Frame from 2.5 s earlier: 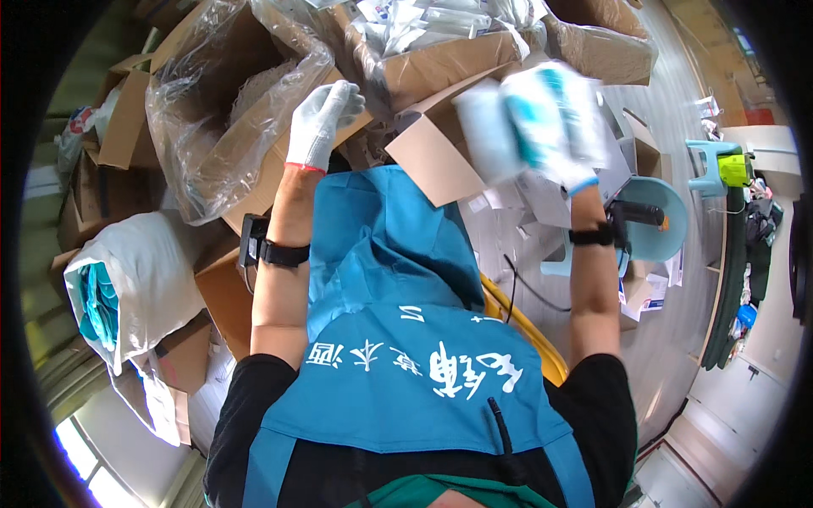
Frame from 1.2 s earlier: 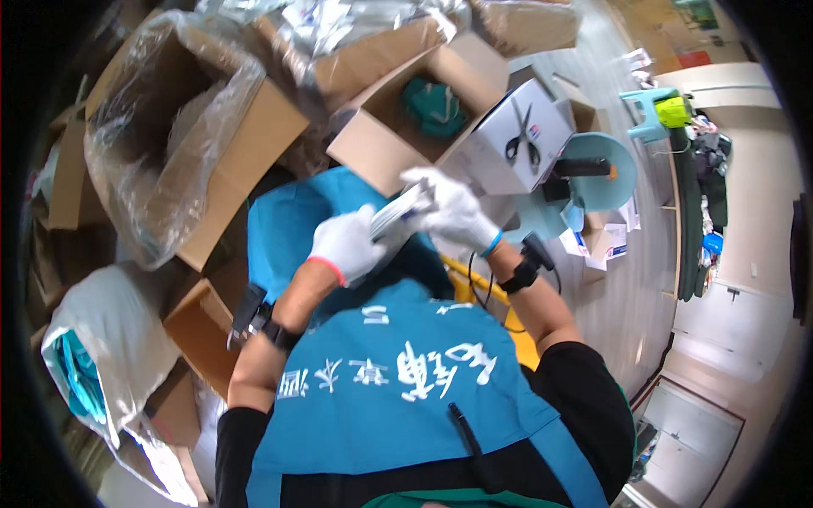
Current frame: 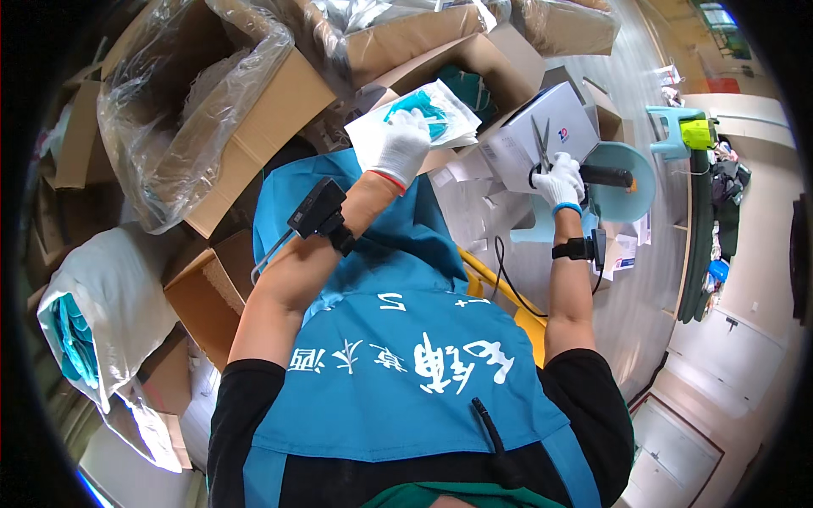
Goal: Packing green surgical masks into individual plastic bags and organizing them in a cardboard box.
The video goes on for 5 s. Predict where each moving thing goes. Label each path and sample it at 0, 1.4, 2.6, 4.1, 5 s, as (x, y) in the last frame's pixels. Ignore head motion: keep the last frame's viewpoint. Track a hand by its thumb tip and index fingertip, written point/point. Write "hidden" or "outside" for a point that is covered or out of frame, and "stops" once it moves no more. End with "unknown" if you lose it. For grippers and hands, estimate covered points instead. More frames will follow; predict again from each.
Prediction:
bunch of white plastic mask packets: (414, 122) (439, 108) (410, 189) (454, 111) (476, 92)
black-handled scissors: (542, 154) (468, 164) (552, 136) stops
left hand: (411, 133)/(412, 115) (411, 125)/(408, 124) (415, 184)/(413, 171) (413, 63)/(410, 79) (409, 78)/(423, 95)
right hand: (542, 171)/(560, 159) (461, 173)/(456, 169) (433, 135)/(434, 122) (518, 112)/(529, 79) (504, 102)/(508, 104)

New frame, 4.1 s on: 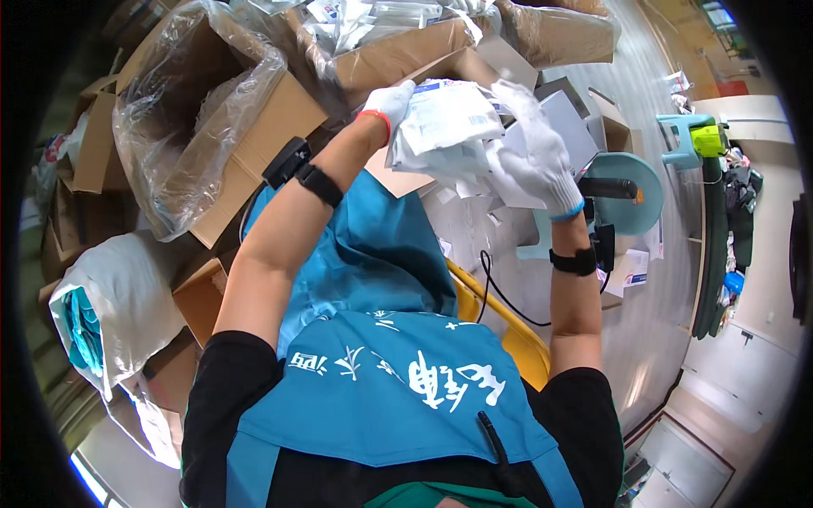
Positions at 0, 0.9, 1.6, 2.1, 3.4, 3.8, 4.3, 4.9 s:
bunch of white plastic mask packets: (447, 130) (471, 110) (480, 104) (440, 128) (461, 124) (466, 115) (485, 109) (554, 126)
left hand: (410, 84)/(409, 99) (408, 98)/(421, 115) (402, 127)/(405, 133) (452, 146)/(442, 148) (471, 126)/(473, 117) (488, 136)/(484, 130) (428, 128)/(427, 132) (433, 59)/(429, 49)
right hand: (505, 128)/(516, 94) (500, 120)/(505, 122) (517, 120)/(521, 122) (464, 166)/(462, 161) (462, 160)/(475, 132) (466, 162)/(476, 150) (528, 133)/(531, 123) (546, 176)/(556, 164)

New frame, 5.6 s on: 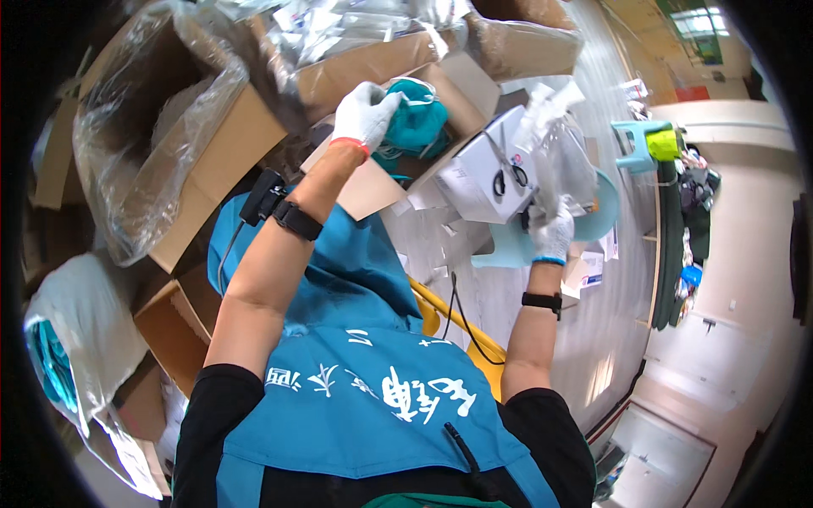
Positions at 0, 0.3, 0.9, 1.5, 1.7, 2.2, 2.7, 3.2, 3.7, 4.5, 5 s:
bunch of white plastic mask packets: (556, 150) (464, 115) (474, 100) (397, 4) (361, 9) (350, 19) hidden hidden hidden hidden hidden
green folded face mask: hidden hidden hidden hidden hidden hidden hidden (411, 145) (321, 104) (304, 125) (325, 143)
green folded face mask: hidden hidden hidden hidden hidden hidden hidden hidden (388, 156) (445, 141) (364, 165)
bunch of white elastic straps: hidden hidden hidden hidden hidden hidden hidden (383, 127) (343, 154) (315, 177) (330, 197)
left hand: (401, 96)/(384, 100) (457, 151)/(446, 126) (363, 90)/(368, 94) (336, 26)/(344, 25) (324, 10)/(338, 27) (320, 72)/(321, 70) (303, 70)/(306, 50) (378, 169)/(370, 108) (309, 125)/(308, 123) (277, 129)/(281, 122) (312, 146)/(327, 131)
right hand: (565, 195)/(552, 189) (489, 164)/(473, 156) (463, 150)/(468, 121) (411, 17)/(409, 7) (384, 28)/(382, 26) (366, 30)/(360, 28) (420, 142)/(428, 140) (449, 121)/(437, 118) (411, 165)/(408, 159) (477, 122)/(472, 112) (357, 124)/(359, 113)

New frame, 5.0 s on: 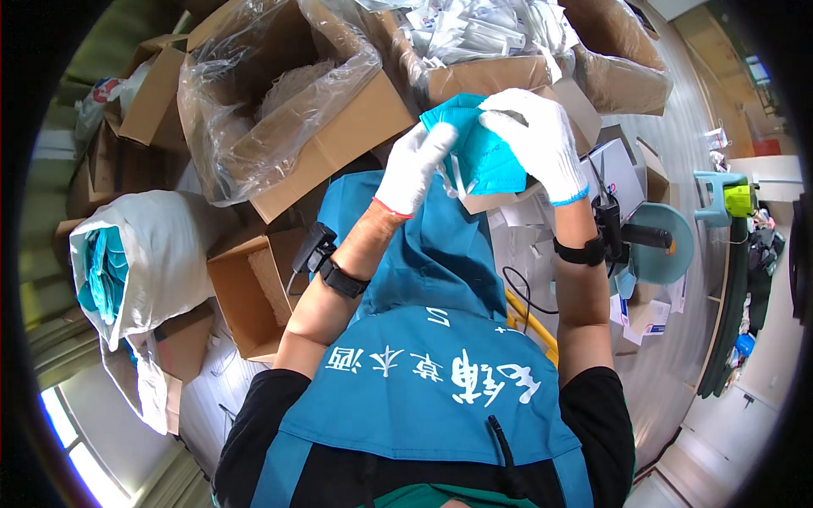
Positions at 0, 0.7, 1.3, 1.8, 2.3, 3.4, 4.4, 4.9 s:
green folded face mask: (457, 130) (455, 119) (439, 124) (462, 146) (492, 173) (436, 139) (451, 194) (500, 136)
green folded face mask: (490, 155) (478, 124) (455, 130) (470, 150) (505, 178) (457, 155) (461, 188) (508, 132)
bunch of white elastic straps: (453, 178) (453, 176) (430, 192) (426, 211) (460, 241) (493, 210) (439, 233) (482, 192)
left hand: (448, 128)/(459, 121) (451, 134)/(453, 140) (434, 107)/(436, 119) (423, 119)/(422, 126) (457, 126)/(456, 129) (409, 101)/(411, 101) (422, 127)/(423, 126) (476, 174)/(472, 168)
right hand: (490, 118)/(490, 111) (471, 142)/(472, 138) (434, 173)/(433, 173) (428, 174)/(420, 166) (465, 203)/(463, 202) (500, 209)/(492, 228) (447, 221)/(450, 237) (487, 164)/(491, 163)

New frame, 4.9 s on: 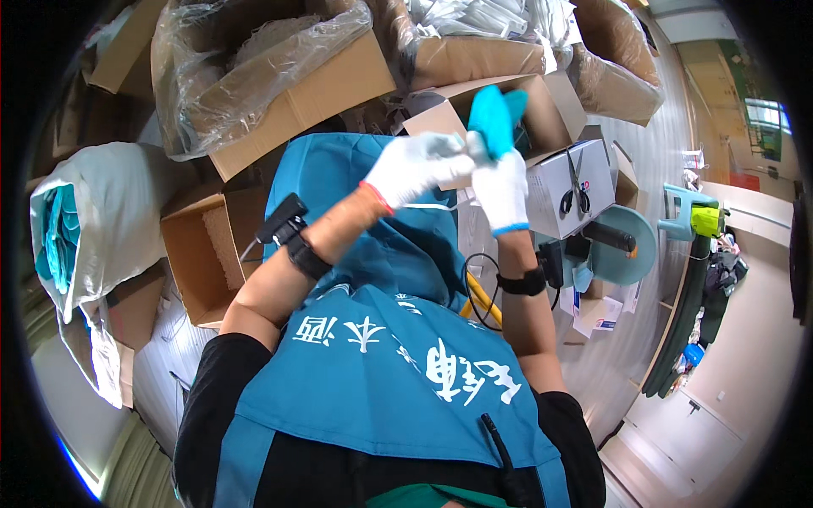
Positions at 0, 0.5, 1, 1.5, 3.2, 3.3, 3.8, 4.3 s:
green folded face mask: (493, 118) (454, 126) (353, 171) stops
green folded face mask: (500, 116) (488, 141) (454, 122) (454, 142) hidden hidden hidden hidden
bunch of white elastic straps: (462, 171) (443, 181) (431, 180) (405, 207) (445, 227) (448, 226) (427, 199) (407, 197)
left hand: (461, 152)/(455, 145) (457, 130)/(464, 137) (442, 120)/(445, 136) (397, 119)/(446, 176) (451, 211)/(464, 217) (454, 221)/(462, 221) (426, 173)/(429, 187) (408, 155)/(412, 177)
right hand: (472, 143)/(476, 143) (436, 178)/(450, 169) (455, 161)/(456, 162) (459, 172)/(443, 173) (547, 149)/(520, 154) (546, 146)/(520, 149) (551, 150)/(534, 151) (493, 166)/(487, 156)

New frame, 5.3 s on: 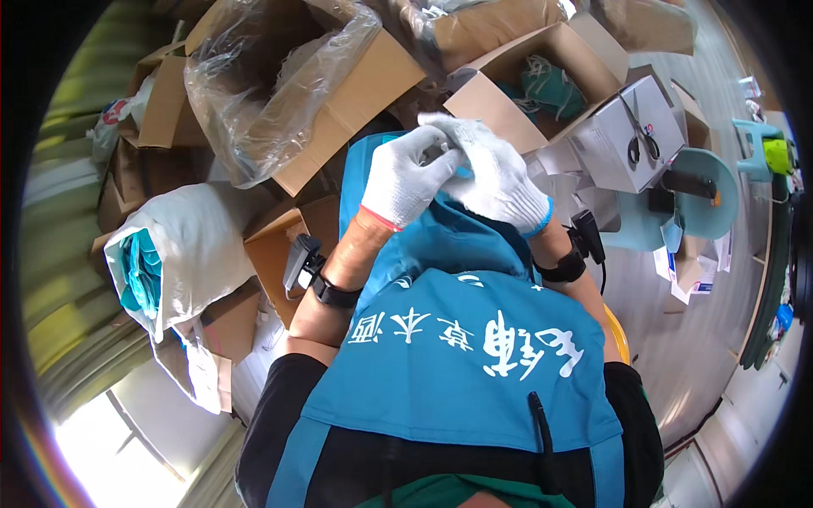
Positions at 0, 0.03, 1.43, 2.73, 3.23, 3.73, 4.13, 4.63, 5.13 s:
bunch of white elastic straps: (445, 155) (442, 155) (454, 160) (446, 193) (436, 178) (441, 170) (450, 169) (464, 236) (458, 261)
left hand: (456, 158)/(448, 155) (454, 158)/(447, 154) (410, 138)/(413, 141) (436, 164)/(437, 165) (431, 167)/(430, 160) (441, 177)/(441, 166) (446, 185)/(455, 162) (461, 254)/(470, 255) (425, 267)/(409, 275)
right hand: (452, 170)/(444, 118) (449, 173)/(438, 127) (496, 140)/(484, 145) (462, 191)/(454, 185) (439, 184)/(442, 174) (455, 180)/(453, 172) (457, 177)/(453, 173) (470, 235)/(477, 246) (480, 279)/(466, 242)

